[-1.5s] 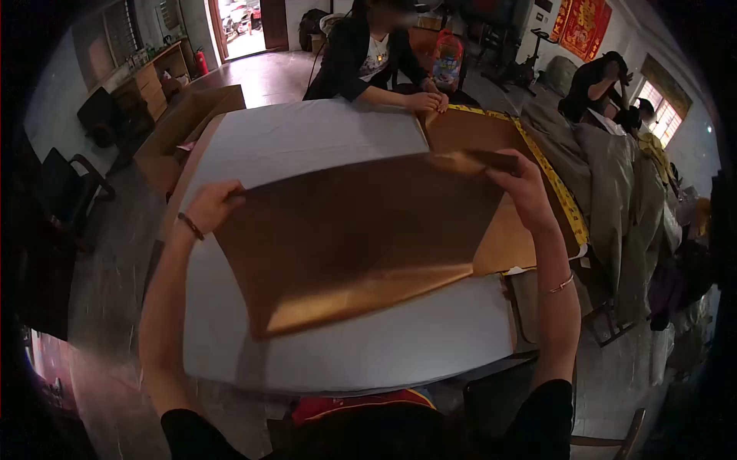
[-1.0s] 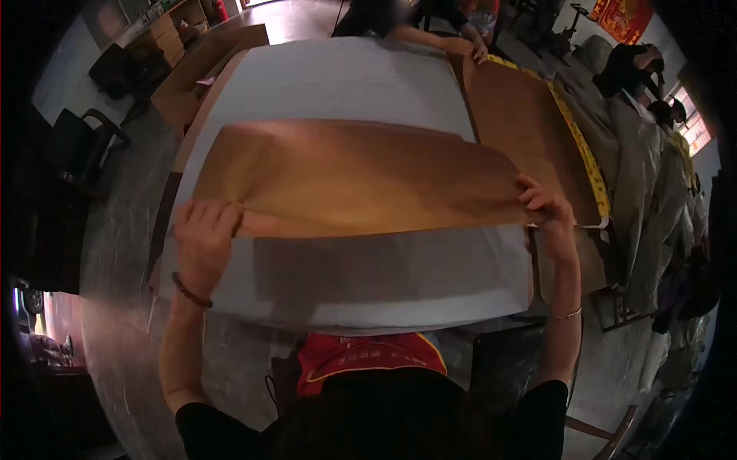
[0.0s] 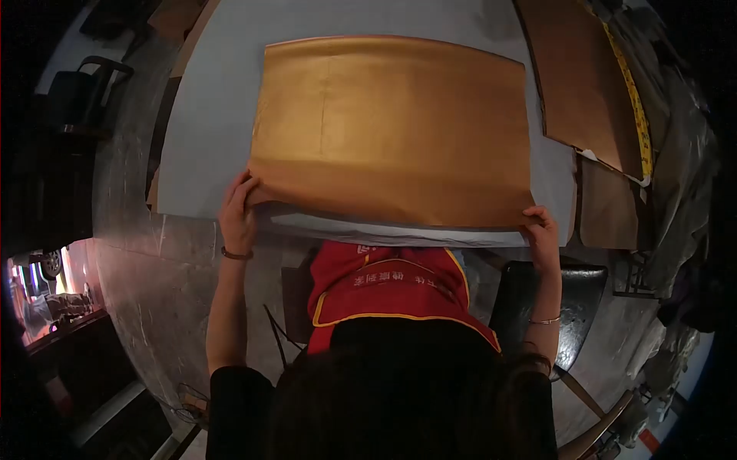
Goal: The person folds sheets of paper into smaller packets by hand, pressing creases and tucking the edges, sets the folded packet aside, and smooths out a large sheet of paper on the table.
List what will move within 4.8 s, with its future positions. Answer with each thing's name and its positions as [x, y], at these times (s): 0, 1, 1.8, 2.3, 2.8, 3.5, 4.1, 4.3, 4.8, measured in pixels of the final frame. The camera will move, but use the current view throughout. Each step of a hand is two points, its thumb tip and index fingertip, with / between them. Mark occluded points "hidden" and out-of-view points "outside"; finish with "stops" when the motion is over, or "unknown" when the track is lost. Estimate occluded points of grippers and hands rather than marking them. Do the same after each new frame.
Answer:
large folded gold paper sheet: [391, 127] [395, 139] [395, 150] [407, 147] stops
left hand: [245, 199]/[254, 177] [243, 198]/[224, 176] [461, 241]/[477, 215] [476, 225]/[475, 218] [473, 205]/[467, 205] [487, 202]/[485, 206] [485, 213]/[484, 216] stops
right hand: [525, 220]/[525, 213] [518, 215]/[527, 195] [503, 220]/[503, 208] [522, 215]/[507, 207] [515, 206]/[506, 198] [513, 207]/[505, 198] [517, 208]/[506, 198] stops

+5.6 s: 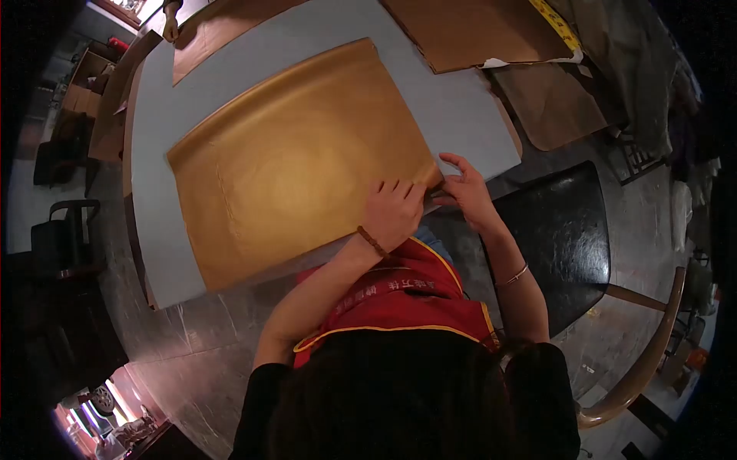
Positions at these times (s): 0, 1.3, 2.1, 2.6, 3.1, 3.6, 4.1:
large folded gold paper sheet: [299, 161] [308, 163] [308, 162] [290, 170] [273, 178] stops
left hand: [416, 199]/[421, 189] [416, 203]/[431, 185] [419, 203]/[431, 184] [398, 212]/[401, 193] [366, 210]/[366, 185] [263, 244]/[254, 226] [202, 263]/[190, 252]
right hand: [443, 180]/[441, 158] [454, 167]/[442, 162] [448, 166]/[439, 162] [440, 176]/[440, 161] [442, 170]/[442, 151] [450, 169]/[450, 151] [451, 167]/[451, 152]

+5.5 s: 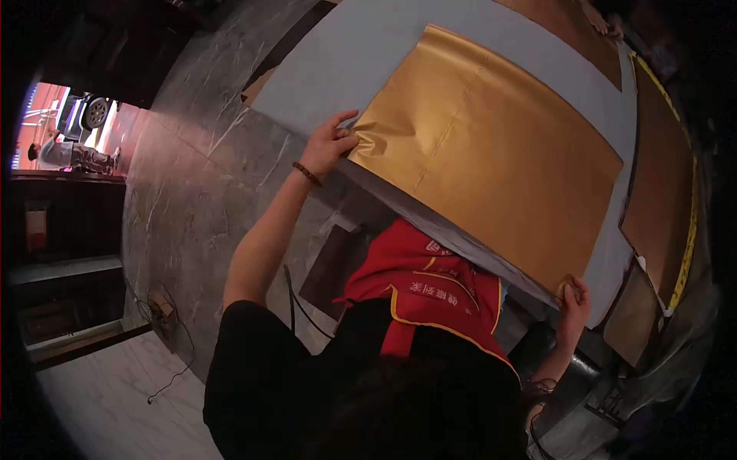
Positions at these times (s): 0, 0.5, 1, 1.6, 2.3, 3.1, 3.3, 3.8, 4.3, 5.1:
large folded gold paper sheet: [493, 161] [494, 154] [513, 157] [510, 157] [507, 155] [510, 151] stops
left hand: [357, 136]/[356, 112] [356, 140]/[358, 118] [352, 143]/[364, 126] [537, 180]/[539, 146] [545, 117]/[543, 90] [528, 98]/[526, 71] [519, 87]/[516, 62] unknown
right hand: [572, 286]/[574, 277] [573, 284]/[574, 277] [571, 283]/[571, 275] [566, 287]/[565, 280] [566, 286]/[565, 280] [562, 289]/[563, 283] [563, 289]/[563, 283] [580, 291]/[585, 291] [503, 63]/[517, 54] [568, 119]/[584, 107]

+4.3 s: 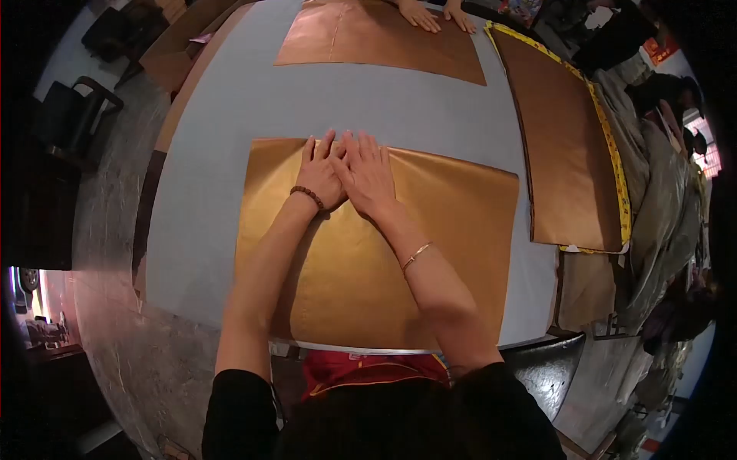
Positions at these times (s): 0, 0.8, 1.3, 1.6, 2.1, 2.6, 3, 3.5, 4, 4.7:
large folded gold paper sheet: [375, 244] [377, 245] [373, 244] [365, 247] [384, 253] [387, 252] [393, 254] [370, 242] [381, 241] [351, 243]
left hand: [352, 172]/[355, 141] [363, 173]/[360, 143] [314, 163]/[304, 134] [273, 165]/[256, 139] [261, 260]/[245, 233] [289, 282]/[275, 252] [305, 236]/[296, 208] [396, 184]/[381, 149] [297, 156]/[268, 136] [322, 159]/[302, 133]
right hand: [333, 163]/[348, 134] [429, 178]/[444, 150] unknown

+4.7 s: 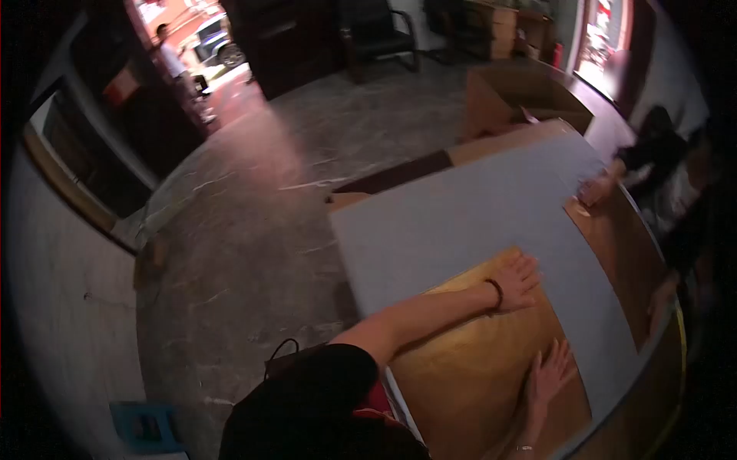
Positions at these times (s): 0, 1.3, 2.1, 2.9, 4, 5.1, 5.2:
large folded gold paper sheet: [484, 362] [489, 375] [489, 367] [495, 371] [513, 391] [512, 367] [511, 364]
left hand: [533, 304]/[539, 273] [531, 281]/[529, 272] [525, 269]/[523, 262] [548, 295]/[556, 268] [532, 277]/[538, 269] [413, 306]/[415, 307] [407, 306]/[409, 306]
right hand: [540, 353]/[559, 342] [583, 414]/[586, 414] [593, 405]/[592, 402] [581, 423]/[578, 419] [614, 431]/[615, 427] outside outside

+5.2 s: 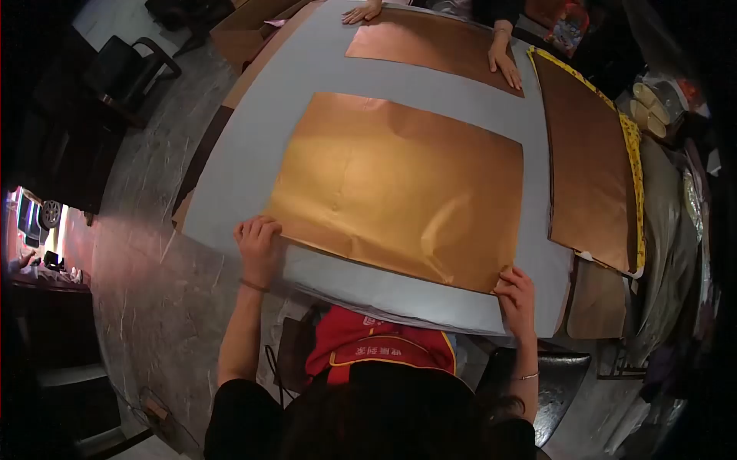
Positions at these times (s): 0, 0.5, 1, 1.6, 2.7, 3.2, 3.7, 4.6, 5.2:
large folded gold paper sheet: [400, 187] [401, 190] [388, 202] [369, 161] [388, 193] [382, 202] [380, 207] [427, 190] [431, 180]
left hand: [277, 229]/[277, 227] [271, 239]/[271, 233] [214, 208]/[217, 203] outside [425, 110]/[426, 94] [271, 271]/[272, 264] [310, 298]/[309, 286] [315, 264]/[304, 234] [452, 101]/[445, 84]
right hand: [499, 294]/[498, 291] [499, 293]/[498, 290] [519, 293]/[515, 286] [484, 293]/[481, 279] [467, 311]/[469, 301] [475, 299]/[484, 285] [484, 300]/[492, 285] [479, 209]/[488, 185] [477, 201]/[485, 175]

